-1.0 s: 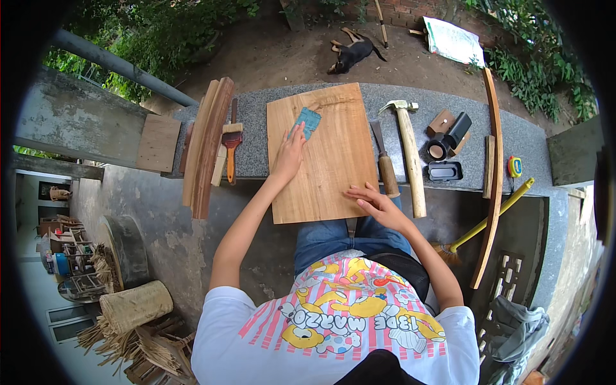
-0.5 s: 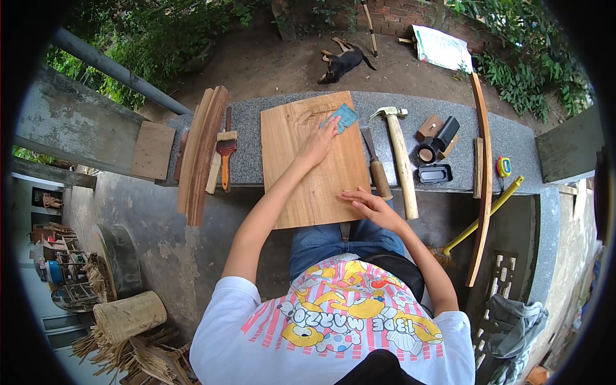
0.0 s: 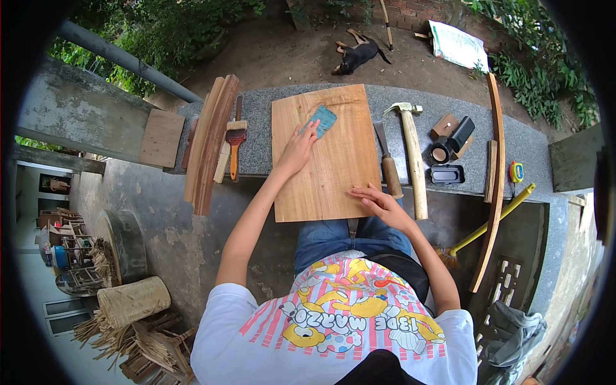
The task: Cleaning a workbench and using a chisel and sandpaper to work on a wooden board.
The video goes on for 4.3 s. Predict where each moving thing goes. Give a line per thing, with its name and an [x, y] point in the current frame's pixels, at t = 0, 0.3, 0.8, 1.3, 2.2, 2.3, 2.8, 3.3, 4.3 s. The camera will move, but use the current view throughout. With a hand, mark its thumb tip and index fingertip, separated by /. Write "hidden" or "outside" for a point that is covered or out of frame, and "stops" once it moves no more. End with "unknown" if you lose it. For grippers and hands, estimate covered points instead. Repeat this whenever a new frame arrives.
blue sandpaper piece: [321, 121] [369, 115] [306, 132] [366, 135] [341, 150] [311, 145] [378, 145] [345, 160] [359, 177]
left hand: [314, 137]/[315, 121] [362, 128]/[367, 114] [299, 150]/[301, 135] [357, 149]/[363, 134] [331, 166]/[335, 150] [306, 165]/[308, 147] [366, 159]/[372, 145] [334, 178]/[340, 161] [345, 193]/[354, 177]

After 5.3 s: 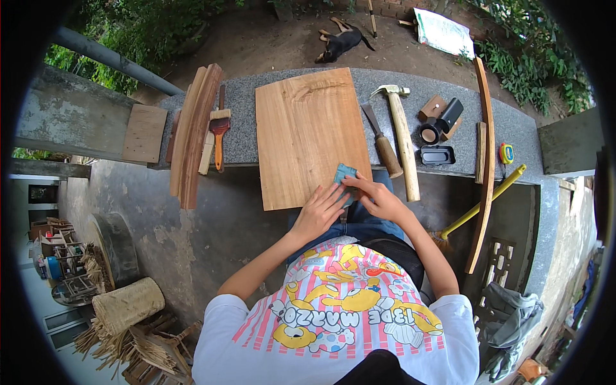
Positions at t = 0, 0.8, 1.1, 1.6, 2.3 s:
blue sandpaper piece: [345, 181] [329, 180] [310, 134] [333, 175] [354, 171]
left hand: [343, 215]/[347, 194] [331, 205]/[331, 182] [320, 158]/[314, 136] [336, 199]/[341, 177] [348, 195]/[358, 175]
right hand: [365, 195]/[348, 179] [372, 180]/[359, 170] [370, 180]/[357, 169] [385, 168]/[378, 149] [388, 166]/[379, 149]

